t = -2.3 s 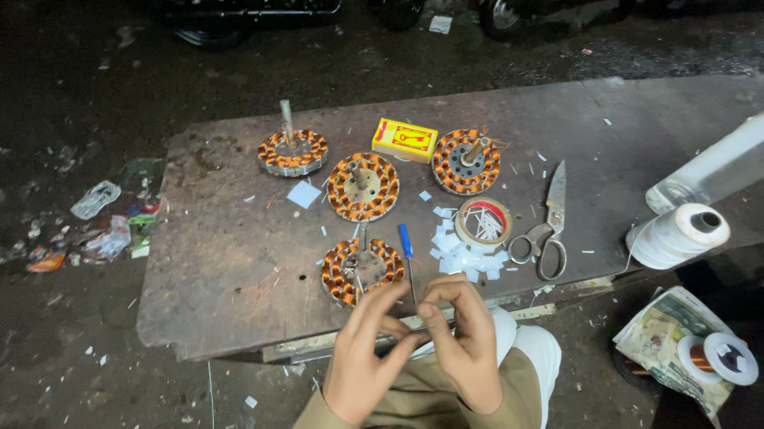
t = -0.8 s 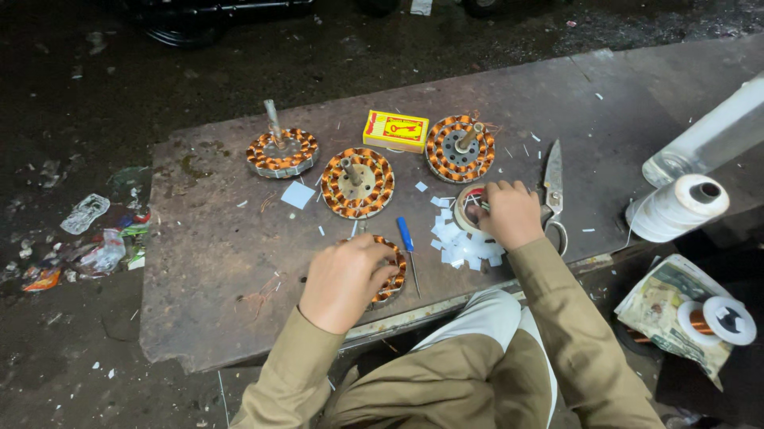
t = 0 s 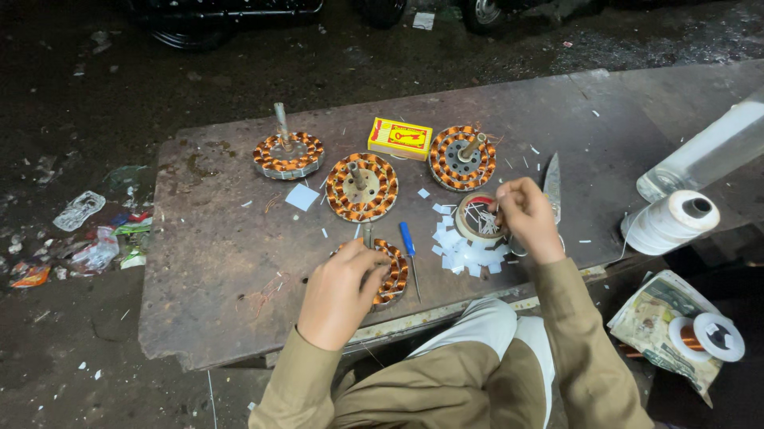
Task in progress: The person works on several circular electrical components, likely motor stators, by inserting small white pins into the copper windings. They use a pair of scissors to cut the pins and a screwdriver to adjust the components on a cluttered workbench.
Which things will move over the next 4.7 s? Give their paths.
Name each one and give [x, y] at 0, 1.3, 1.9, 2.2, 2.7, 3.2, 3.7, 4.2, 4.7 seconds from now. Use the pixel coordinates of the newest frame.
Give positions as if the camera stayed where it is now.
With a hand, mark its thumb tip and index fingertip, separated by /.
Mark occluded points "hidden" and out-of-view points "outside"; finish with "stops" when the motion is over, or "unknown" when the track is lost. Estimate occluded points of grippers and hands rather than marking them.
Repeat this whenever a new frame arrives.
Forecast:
copper-wound stator with shaft: [377, 272] [338, 264] stops
thin white sleeve pin: [499, 209] [453, 239] [449, 240] [451, 238] [452, 238] [454, 237] [440, 241] [454, 237] [451, 237]
left hand: [385, 272]/[385, 262] [421, 262]/[418, 252] [423, 261]/[420, 249] [423, 261]/[420, 248] [423, 262]/[422, 249] [423, 259]/[421, 249] [422, 259]/[415, 247] [425, 259]/[421, 248] [428, 260]/[423, 249]
right hand: [500, 195]/[499, 192] [450, 247]/[448, 239] [448, 248]/[445, 243] [454, 246]/[446, 240] [454, 246]/[448, 240] [454, 244]/[448, 239] [437, 250]/[438, 243] [456, 246]/[455, 235] [458, 240]/[451, 238]

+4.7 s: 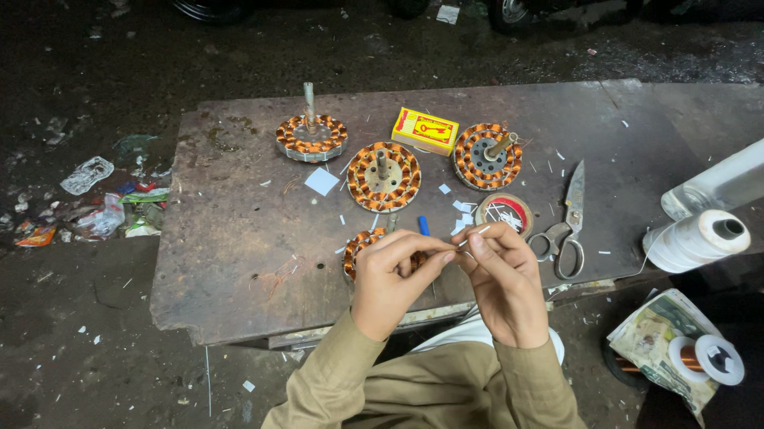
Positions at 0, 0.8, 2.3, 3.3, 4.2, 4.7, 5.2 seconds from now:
thin white sleeve pin: [475, 236] [454, 240] [444, 255] [447, 257] [423, 276] [409, 287] [409, 287]
left hand: [450, 257]/[446, 245] [438, 259]/[433, 233] [415, 261]/[415, 245] [417, 261]/[421, 254] [408, 281]/[404, 261] [394, 271]/[386, 251] [439, 366]/[439, 349]
right hand: [481, 240]/[474, 237] [452, 254]/[454, 247] [433, 259]/[439, 257] [438, 266]/[442, 261] [439, 252]/[450, 255] [460, 256]/[470, 246] [479, 315]/[498, 273]

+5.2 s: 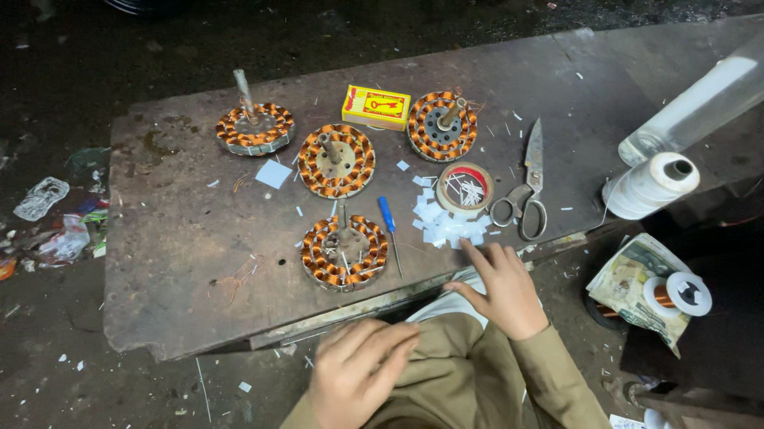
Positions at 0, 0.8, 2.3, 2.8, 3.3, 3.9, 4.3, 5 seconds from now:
small white insulation paper piece: hidden hidden [450, 308] [439, 311] [437, 316] [396, 307] [356, 287] [374, 301]
left hand: [409, 343]/[405, 327] [460, 304]/[453, 273] [445, 311]/[446, 300] [433, 318]/[430, 308] [429, 322]/[427, 306] [356, 308]/[342, 294] [350, 276]/[350, 264] [358, 300]/[358, 291]
right hand: [451, 285]/[465, 241] [461, 275]/[460, 246] [460, 313]/[457, 306] [449, 316]/[455, 307] [445, 322]/[455, 304] [408, 315]/[433, 303] [363, 294]/[388, 286] [366, 301]/[388, 296]

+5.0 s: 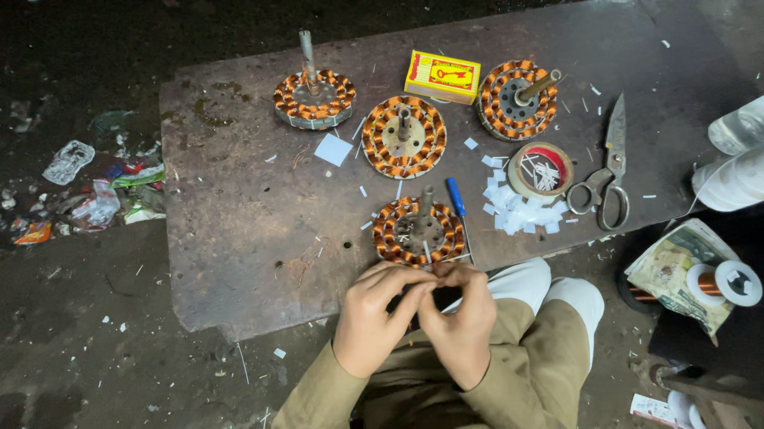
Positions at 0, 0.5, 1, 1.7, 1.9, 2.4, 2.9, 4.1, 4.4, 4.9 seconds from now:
thin white sleeve pin: [455, 257] [470, 277] [467, 276] [463, 276] [464, 271] [460, 263] [461, 274] stops
small white insulation paper piece: hidden hidden hidden hidden hidden hidden [513, 223] [498, 307] [484, 319] [485, 325]
left hand: [424, 284]/[424, 275] [427, 305]/[433, 285] [423, 308]/[418, 283] [413, 311]/[427, 284] [397, 298]/[421, 272] [380, 288]/[410, 262] [403, 332]/[397, 312] [485, 305]/[489, 294] [472, 319]/[475, 306] [482, 336]/[477, 325]
right hand: [425, 283]/[452, 280] [444, 300]/[470, 297] [434, 301]/[456, 288] [436, 293]/[460, 288] [430, 298]/[451, 291] [452, 281]/[466, 274] [524, 255]/[518, 223] [516, 323]/[517, 304] [497, 329]/[497, 314] [489, 332]/[490, 325]

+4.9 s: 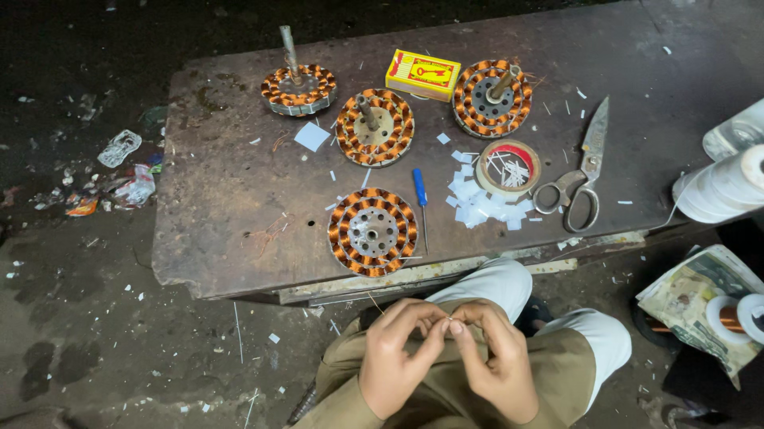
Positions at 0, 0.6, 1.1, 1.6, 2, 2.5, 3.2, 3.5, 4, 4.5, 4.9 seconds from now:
copper-wound stator with shaft: [372, 232] [372, 232] [372, 232] [372, 232] [372, 232] [376, 230] [375, 229] [373, 226] [369, 220] [370, 213] [368, 211]
thin white sleeve pin: [411, 257] [411, 257] [411, 257] [411, 257] [411, 257] [413, 258] [412, 255] [409, 254] [398, 247] [394, 241] [390, 236]
small white insulation paper piece: [450, 319] [434, 326] [394, 280] [395, 279] hidden hidden hidden hidden hidden hidden hidden
left hand: [443, 328]/[440, 317] [411, 358]/[420, 334] [386, 274]/[377, 269] [390, 275]/[388, 264] [404, 297]/[403, 289] [378, 271]/[389, 255] [389, 266]/[388, 256] [387, 258]/[385, 251] [375, 240]/[375, 230] [362, 237]/[366, 227] [364, 229]/[365, 222]
right hand: [456, 328]/[458, 321] [447, 326]/[435, 330] [403, 284]/[403, 271] [403, 286]/[404, 276] [401, 293]/[406, 270] [400, 278]/[403, 268] [405, 265]/[418, 265] [394, 255]/[418, 253] [400, 260]/[423, 233] [394, 255]/[412, 220] [392, 252]/[406, 222]

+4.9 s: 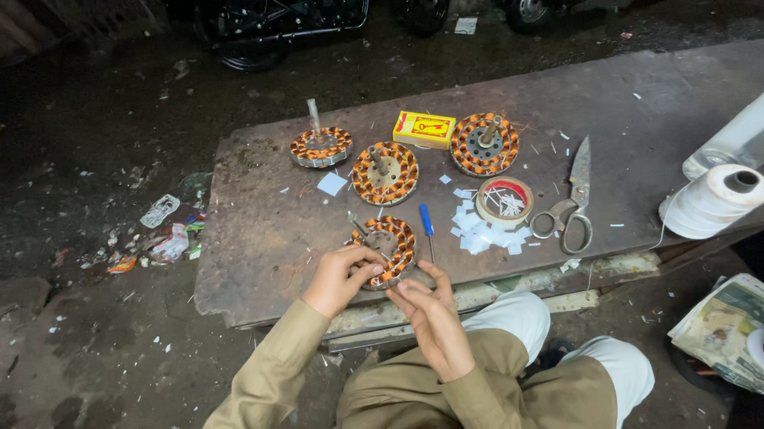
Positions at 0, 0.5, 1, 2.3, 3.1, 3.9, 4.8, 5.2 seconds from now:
copper-wound stator with shaft: [382, 250] [383, 249] [382, 249] [393, 236] [389, 240] [384, 251] stops
thin white sleeve pin: [404, 270] [400, 264] [401, 263] [413, 242] [412, 245] [407, 257] stops
left hand: [379, 269]/[380, 263] [377, 272]/[383, 263] [379, 267]/[384, 260] [391, 257]/[393, 248] [393, 253]/[397, 240] [380, 280]/[377, 256] [373, 264]/[375, 251] [374, 251]/[371, 239]
right hand: [407, 289]/[418, 262] [404, 286]/[418, 258] [407, 289]/[415, 261] [421, 266]/[422, 247] [423, 279]/[422, 250] [414, 300]/[421, 263] stops

